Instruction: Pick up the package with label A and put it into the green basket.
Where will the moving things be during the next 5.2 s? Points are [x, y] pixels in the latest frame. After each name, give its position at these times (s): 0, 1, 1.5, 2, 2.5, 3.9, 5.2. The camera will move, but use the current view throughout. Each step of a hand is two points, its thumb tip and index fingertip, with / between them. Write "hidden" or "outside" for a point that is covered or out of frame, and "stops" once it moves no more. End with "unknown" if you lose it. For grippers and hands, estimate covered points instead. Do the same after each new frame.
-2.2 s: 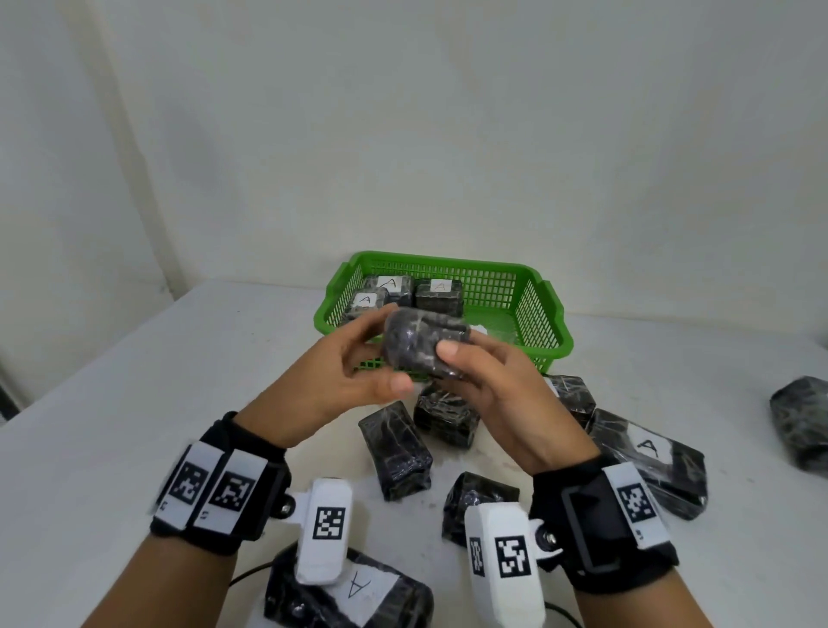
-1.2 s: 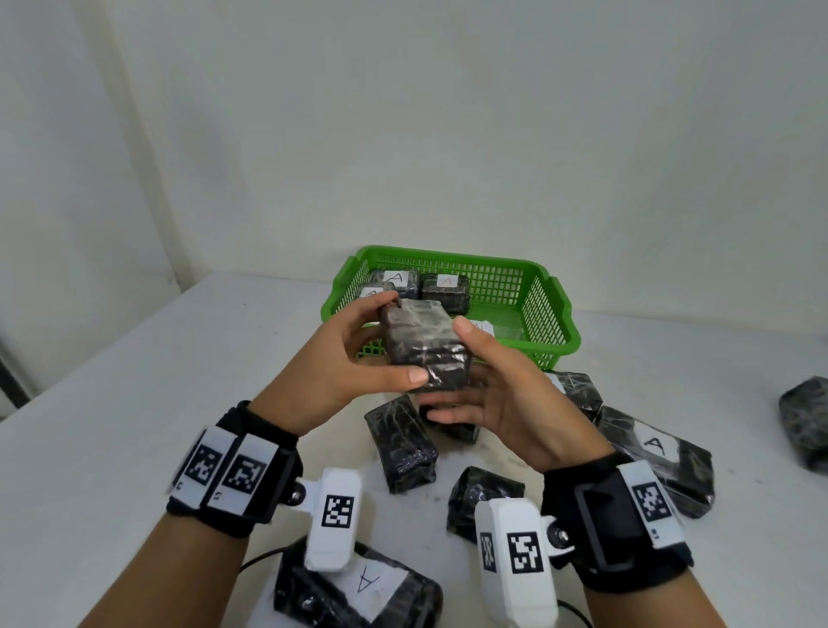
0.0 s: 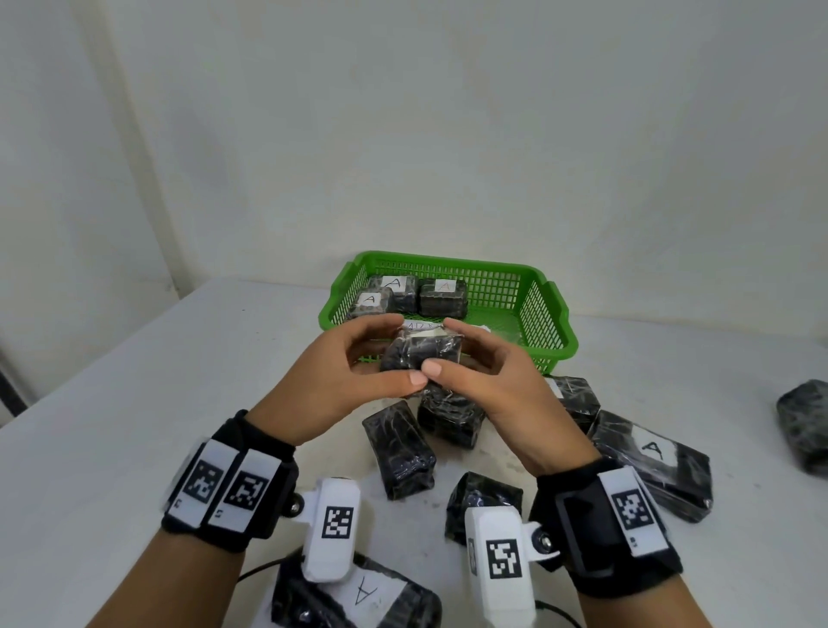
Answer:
black wrapped package with cream label A: [422, 352] [433, 379] [431, 363] [426, 385] [447, 285] [421, 310] [425, 313]
left hand: [417, 382]/[407, 318] [405, 423]/[419, 320] [404, 375]/[418, 333] [415, 333]/[422, 295] [402, 260]/[400, 272] [345, 298]/[346, 305] [360, 453]/[357, 398]
right hand: [418, 374]/[440, 321] [454, 346]/[436, 345] [462, 347]/[470, 335] [434, 382]/[425, 352] [473, 299]/[472, 299] [438, 319]/[451, 315] [378, 424]/[421, 356]

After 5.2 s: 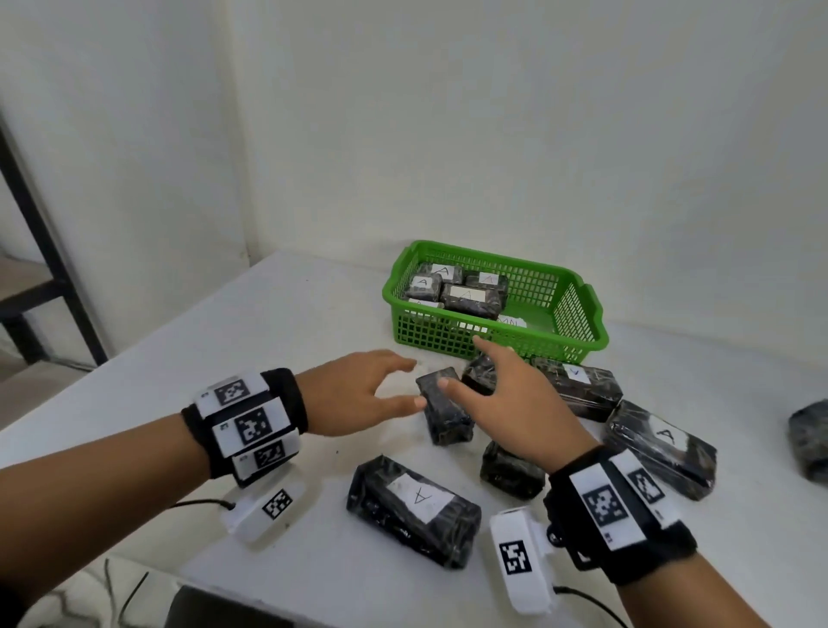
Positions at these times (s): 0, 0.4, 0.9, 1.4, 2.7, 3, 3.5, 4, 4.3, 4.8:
long black wrapped package with white label A: [414, 510] [414, 510] [418, 476] [478, 361] [486, 333] [496, 342] stops
left hand: [425, 396]/[418, 358] [423, 470]/[426, 416] [395, 489]/[412, 456] [467, 357]/[471, 332] [472, 341]/[475, 307] [488, 334]/[484, 305] [477, 332]/[479, 329] [480, 343]/[481, 321] [489, 346]/[487, 315] [478, 339]/[480, 326]
right hand: [441, 376]/[476, 330] [437, 424]/[458, 379] [420, 520]/[430, 458] [475, 369]/[485, 344] [503, 344]/[518, 311] [522, 333]/[524, 319] [511, 343]/[520, 320] [515, 336]/[527, 310] [522, 341]/[523, 328] [516, 347]/[523, 323]

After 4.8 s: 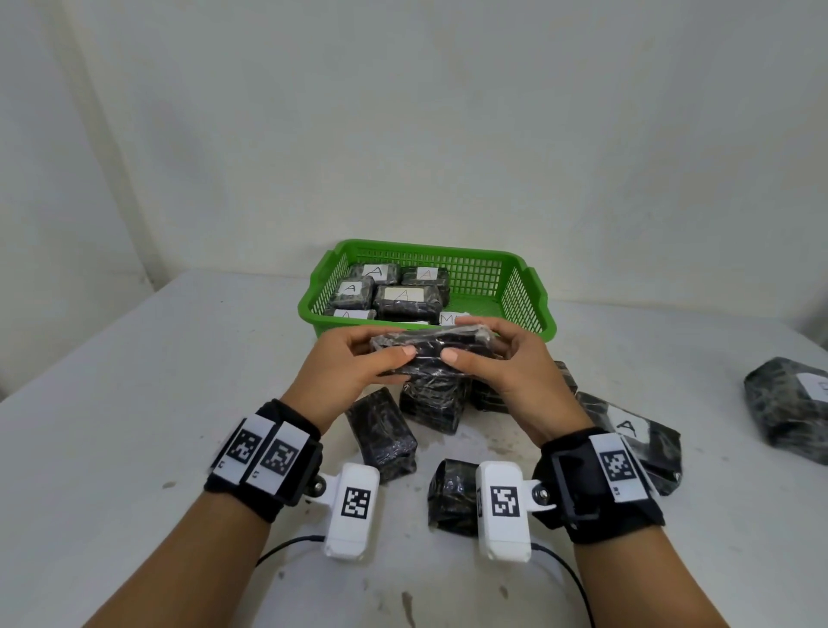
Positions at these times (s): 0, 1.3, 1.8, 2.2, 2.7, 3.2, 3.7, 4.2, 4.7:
long black wrapped package with white label A: [433, 351] [437, 340] [430, 325] [422, 340] [415, 345] [415, 348] [417, 358] [424, 334] [419, 348]
left hand: [407, 352]/[409, 335] [400, 346]/[409, 333] [406, 371]/[413, 327] [420, 341]/[419, 318] [418, 348]/[411, 319] [416, 357]/[406, 311] [410, 335]/[408, 305] [434, 363]/[416, 290] [425, 343]/[422, 321]
right hand: [450, 355]/[457, 325] [465, 333]/[466, 305] [462, 326]/[431, 324] [427, 355]/[432, 316] [423, 368]/[432, 319] [425, 363]/[433, 320] [417, 367]/[418, 337] [433, 337]/[421, 328] [427, 344]/[437, 314]

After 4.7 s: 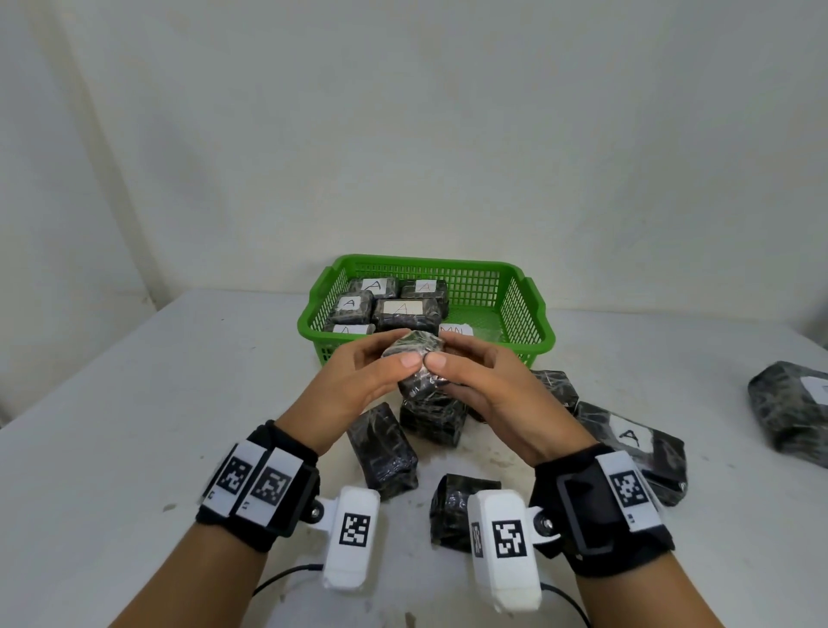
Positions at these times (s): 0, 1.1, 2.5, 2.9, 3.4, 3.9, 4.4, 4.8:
long black wrapped package with white label A: [417, 363] [435, 355] [369, 264] [370, 264] [379, 269] stops
squarish black wrapped package with label B: [433, 420] [433, 420] [433, 420] [433, 420] [433, 420] [433, 420] [433, 420] [445, 400]
left hand: [422, 358]/[420, 335] [399, 359]/[405, 353] [337, 259]/[329, 265] [337, 262]/[331, 266] [339, 242]/[324, 242] [396, 291]/[397, 258] [433, 381]/[425, 334] [462, 422]/[412, 415]
right hand: [424, 360]/[435, 327] [471, 330]/[474, 317] [388, 264]/[399, 265] [382, 266]/[402, 275] [399, 239]/[421, 236] [419, 291]/[445, 250] [440, 374]/[455, 317] [478, 404]/[447, 368]

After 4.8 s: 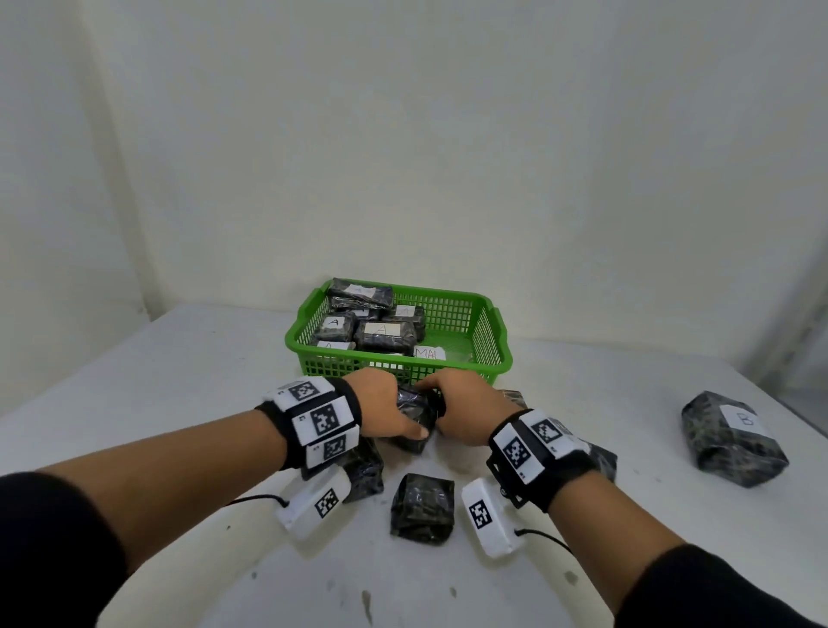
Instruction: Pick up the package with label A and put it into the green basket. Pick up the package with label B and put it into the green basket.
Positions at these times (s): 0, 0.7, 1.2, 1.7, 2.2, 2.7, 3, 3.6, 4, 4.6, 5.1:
squarish black wrapped package with label B: [415, 414] [411, 382] [407, 361] [409, 374] [409, 379] [414, 382] [420, 385] [411, 381] [409, 373] [409, 384] [406, 379]
left hand: [425, 430]/[382, 422] [398, 396]/[396, 363] [391, 357]/[392, 358] [400, 368]/[399, 365] [400, 378]/[400, 365] [400, 417]/[396, 348] [397, 384]/[399, 367] [402, 382]/[395, 360] [391, 390]/[387, 352] [404, 390]/[396, 352] [391, 388]/[392, 352]
right hand: [441, 416]/[417, 384] [405, 397]/[412, 347] [419, 365]/[415, 354] [419, 379]/[420, 362] [418, 380]/[416, 364] [430, 366]/[415, 371] [422, 376]/[426, 356] [415, 384]/[416, 364] [416, 375]/[412, 362] [412, 386]/[415, 362] [413, 391]/[415, 353]

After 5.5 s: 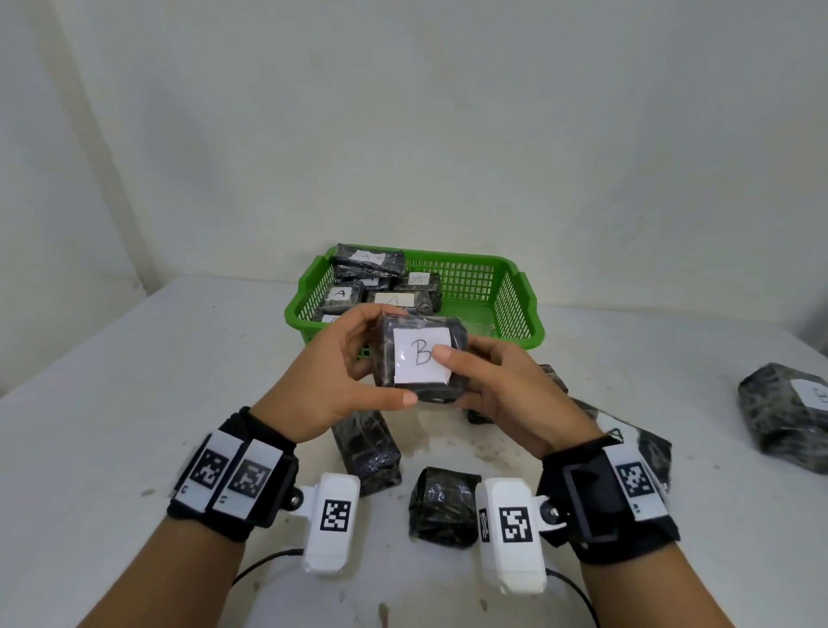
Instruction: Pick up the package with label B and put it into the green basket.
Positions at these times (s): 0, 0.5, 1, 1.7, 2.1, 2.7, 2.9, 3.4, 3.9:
squarish black wrapped package with label B: [422, 357] [424, 379] [416, 360] [422, 360] [415, 348] [420, 357] [421, 356] [422, 351] [415, 352]
left hand: [408, 401]/[401, 320] [409, 363]/[416, 344] [396, 372]/[399, 335] [406, 366]/[408, 331] [401, 348]/[408, 333] [421, 400]/[404, 310] [413, 356]/[402, 309] [416, 369]/[417, 323] [394, 365]/[396, 317]
right hand: [436, 356]/[426, 341] [436, 356]/[433, 353] [441, 343]/[436, 324] [435, 354]/[421, 341] [439, 364]/[431, 336] [446, 343]/[427, 349] [441, 364]/[446, 327] [446, 351]/[434, 330] [433, 376]/[435, 322]

